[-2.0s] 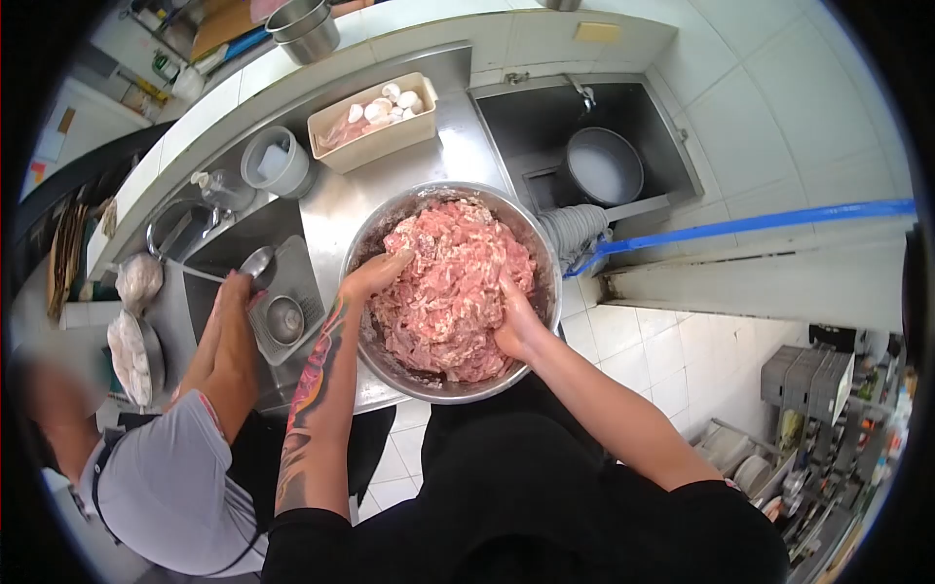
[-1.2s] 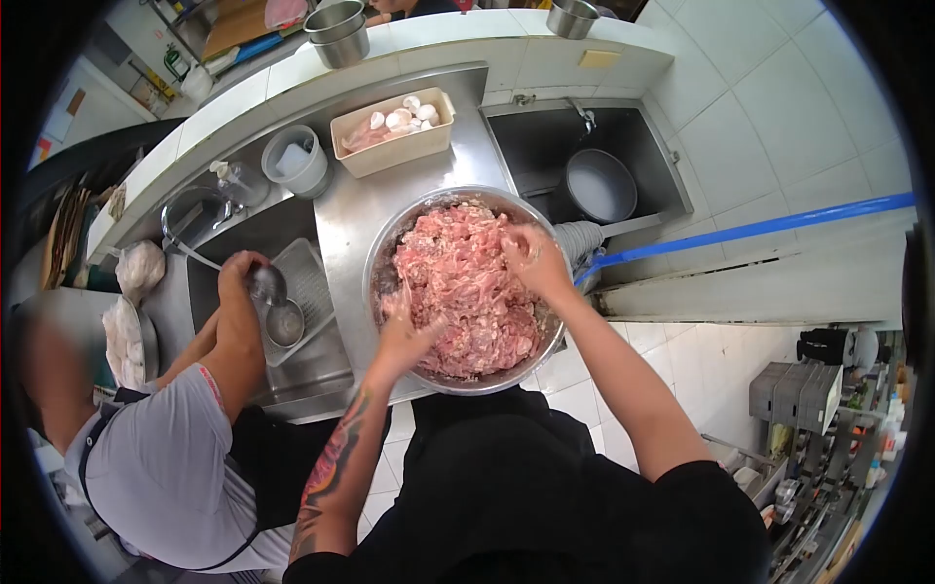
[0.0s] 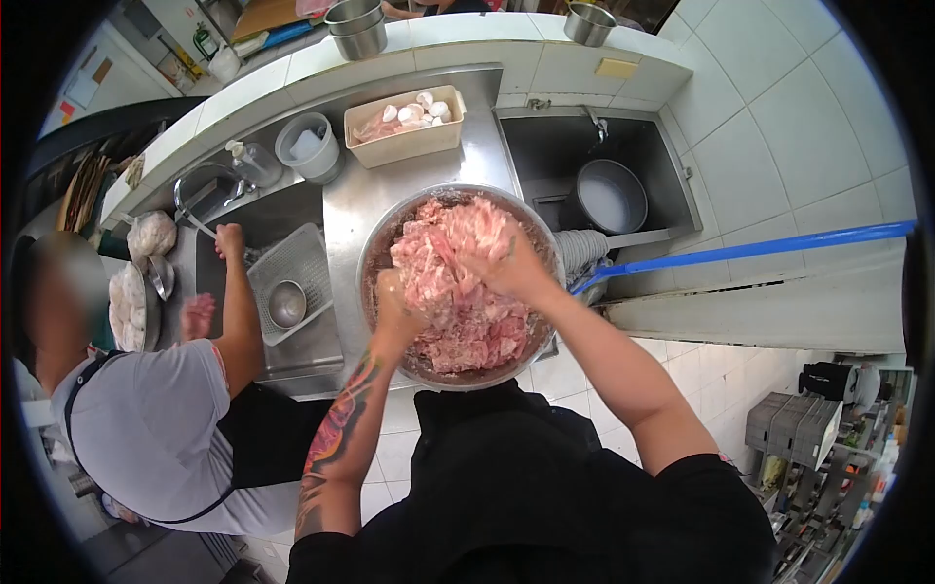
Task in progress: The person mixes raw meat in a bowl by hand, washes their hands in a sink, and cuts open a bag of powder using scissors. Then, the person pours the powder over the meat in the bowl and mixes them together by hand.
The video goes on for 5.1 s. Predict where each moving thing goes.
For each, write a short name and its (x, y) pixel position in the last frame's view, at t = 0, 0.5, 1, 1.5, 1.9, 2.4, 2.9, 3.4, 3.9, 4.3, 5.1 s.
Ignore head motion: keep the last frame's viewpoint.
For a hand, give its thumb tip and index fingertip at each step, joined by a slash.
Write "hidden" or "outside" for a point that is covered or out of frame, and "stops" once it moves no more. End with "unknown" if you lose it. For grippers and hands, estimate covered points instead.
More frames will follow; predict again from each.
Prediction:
left hand: (447, 286)/(438, 261) (442, 338)/(424, 300) (477, 312)/(459, 263) (448, 278)/(439, 249) (433, 320)/(442, 282) (454, 293)/(456, 233) (438, 279)/(431, 235) (411, 245)/(421, 225) (401, 311)/(388, 297) (458, 317)/(424, 290) (423, 280)/(420, 254)
right hand: (457, 264)/(464, 230) (493, 252)/(496, 224) (459, 285)/(453, 270) (467, 259)/(469, 219) (521, 298)/(519, 291) (476, 275)/(469, 261) (481, 282)/(473, 265) (459, 289)/(454, 279) (506, 239)/(515, 234) (489, 235)/(477, 252) (469, 266)/(465, 234)

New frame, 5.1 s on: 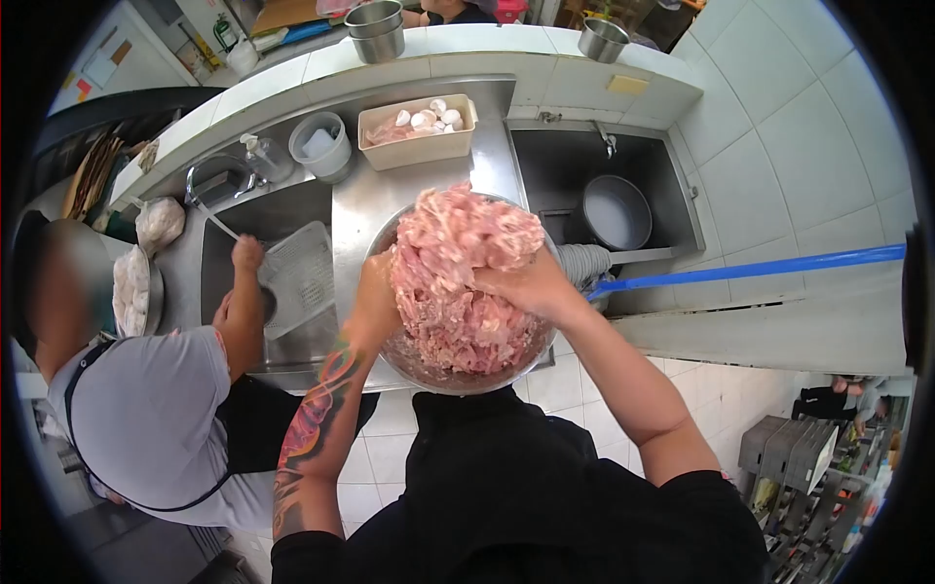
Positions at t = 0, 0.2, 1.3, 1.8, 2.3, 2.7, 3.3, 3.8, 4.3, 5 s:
raw minced meat: (463, 274) (458, 283) (461, 296) stops
left hand: (425, 283)/(424, 257) (453, 291)/(448, 265) (434, 215)/(440, 232) (458, 280)/(419, 254) (432, 251)/(425, 251) (443, 272)/(426, 259) (437, 299)/(431, 288) (449, 289)/(438, 279) (472, 257)/(480, 250) (466, 304)/(459, 291)
right hand: (471, 271)/(468, 240) (472, 278)/(471, 268) (452, 215)/(452, 233) (442, 221)/(441, 233) (477, 285)/(481, 250) (488, 315)/(483, 272) (495, 289)/(484, 267) (503, 324)/(500, 289) (491, 309)/(495, 247) (490, 300)/(481, 258)

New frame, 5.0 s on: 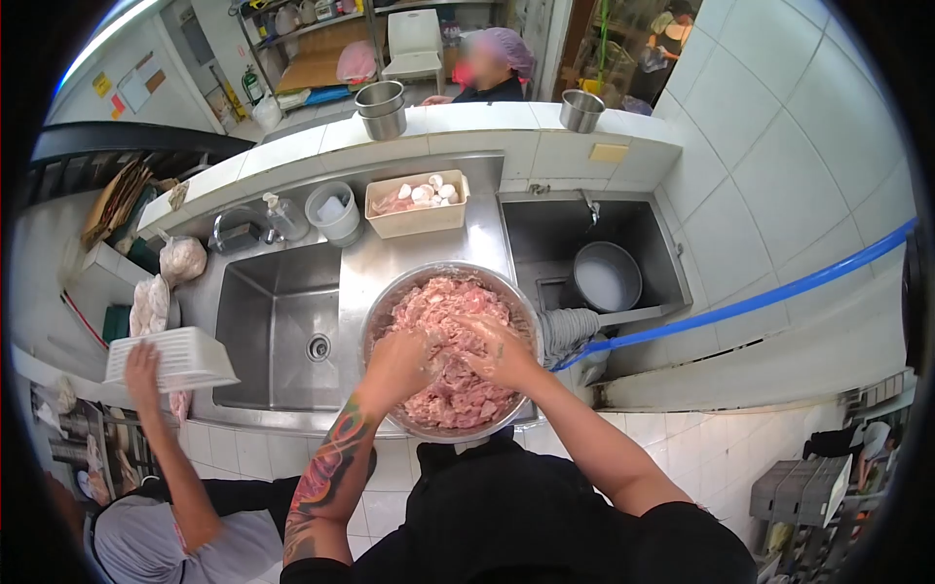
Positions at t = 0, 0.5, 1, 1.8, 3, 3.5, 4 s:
left hand: (443, 352)/(439, 342) (411, 366)/(399, 344) (402, 365)/(404, 367) (401, 361)/(395, 356) (399, 360)/(393, 357) (398, 356)/(380, 347) (378, 197)/(390, 199)
right hand: (466, 351)/(458, 314) (500, 359)/(511, 329) (501, 359)/(515, 325) (504, 363)/(517, 327) (504, 363)/(516, 326) (503, 361)/(514, 324) (420, 282)/(390, 242)

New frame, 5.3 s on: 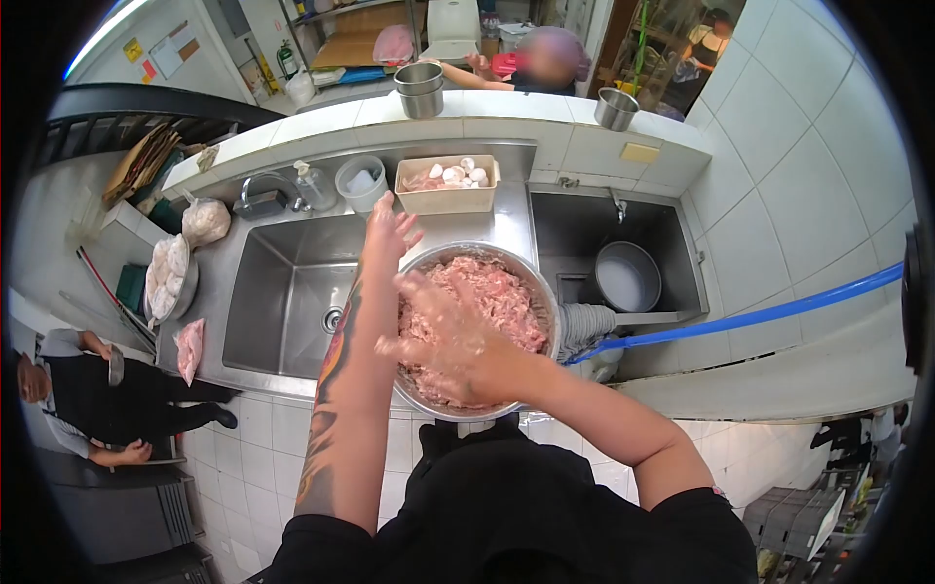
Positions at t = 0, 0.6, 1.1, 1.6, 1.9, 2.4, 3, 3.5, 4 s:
raw minced meat: (481, 315) (481, 315) (468, 326) (466, 332) (466, 332) (464, 315) (458, 324) stops
left hand: (389, 186)/(387, 202) (408, 321)/(406, 318) (433, 330)/(441, 339) (457, 348)/(458, 348) (446, 331)/(441, 318) (449, 331)/(445, 317) (448, 312)/(440, 313) (464, 325)/(457, 326) (417, 335)/(409, 329)
right hand: (432, 369)/(387, 342) (523, 342)/(540, 306) (504, 330)/(496, 338) (486, 329)/(465, 355) (475, 336)/(455, 344) (480, 311)/(485, 312) (483, 315)/(479, 299) (490, 332)/(480, 314) (513, 300)/(523, 276)

